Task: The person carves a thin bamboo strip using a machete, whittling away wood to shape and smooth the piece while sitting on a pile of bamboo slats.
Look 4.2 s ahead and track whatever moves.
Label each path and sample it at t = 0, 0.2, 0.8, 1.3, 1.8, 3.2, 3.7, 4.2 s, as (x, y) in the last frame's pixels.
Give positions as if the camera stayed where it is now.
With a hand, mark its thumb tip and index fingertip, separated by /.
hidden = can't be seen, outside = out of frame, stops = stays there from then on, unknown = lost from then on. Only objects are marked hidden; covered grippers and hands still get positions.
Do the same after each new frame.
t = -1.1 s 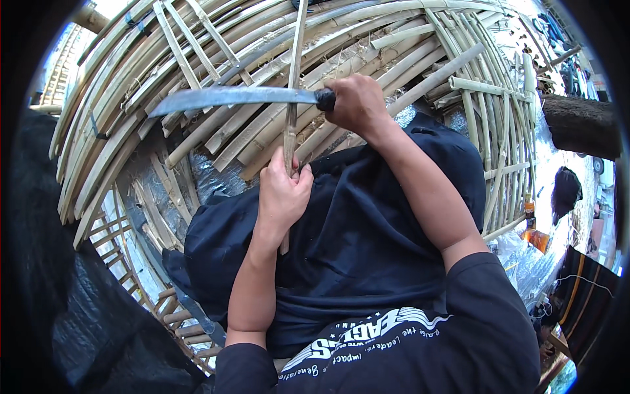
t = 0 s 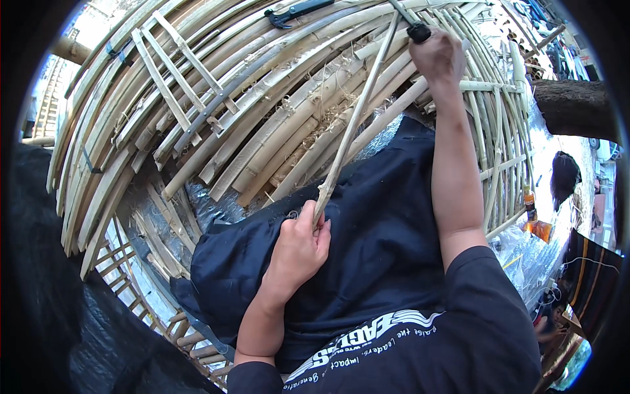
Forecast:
machete with black handle: (404, 12) (432, 17) (276, 50) (306, 26) (382, 9) (417, 2) outside outside
thin bamboo strip: (352, 126) (355, 122) (316, 126) (326, 130) (343, 131) (308, 110) (308, 110) (321, 114)
left hand: (329, 221)/(319, 222) (333, 217)/(320, 219) (325, 212)/(309, 214) (318, 212)/(308, 211) (318, 214)/(309, 210) (285, 202)/(280, 203) (293, 197)/(281, 202) (285, 205)/(277, 207)
right hand: (413, 38)/(418, 37) (431, 42)/(440, 48) (356, 67)/(353, 62) (381, 54)/(382, 49) (411, 38)/(412, 34) (415, 30)/(427, 42) (394, 26)/(394, 24) (417, 28)/(422, 22)

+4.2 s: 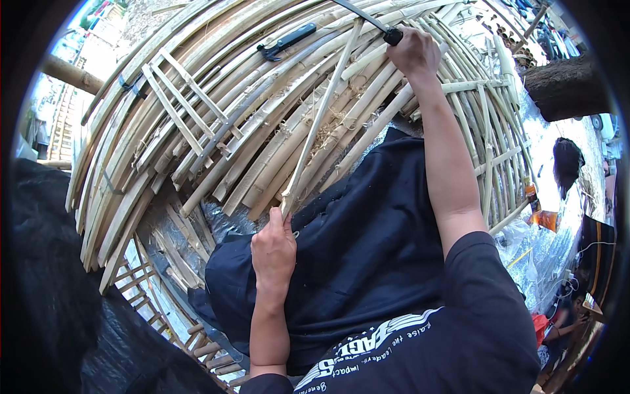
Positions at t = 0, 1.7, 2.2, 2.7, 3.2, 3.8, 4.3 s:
machete with black handle: (360, 13) (317, 32) (262, 83) (254, 86) (252, 82) (343, 26) (250, 88)
thin bamboo strip: (313, 133) (255, 217) (285, 207) (292, 191) (302, 199) (275, 227) (296, 212)
left hand: (288, 214)/(281, 216) (270, 301)/(268, 309) (284, 280)/(282, 294) (292, 283)/(292, 293) (307, 296)/(307, 306) (297, 318)/(302, 326) (313, 300)/(310, 310)
right hand: (393, 43)/(397, 36) (354, 64)/(362, 61) (330, 96)/(329, 89) (327, 95)/(322, 88) (329, 84)/(327, 81) (361, 52)/(365, 53) (324, 95)/(322, 89)

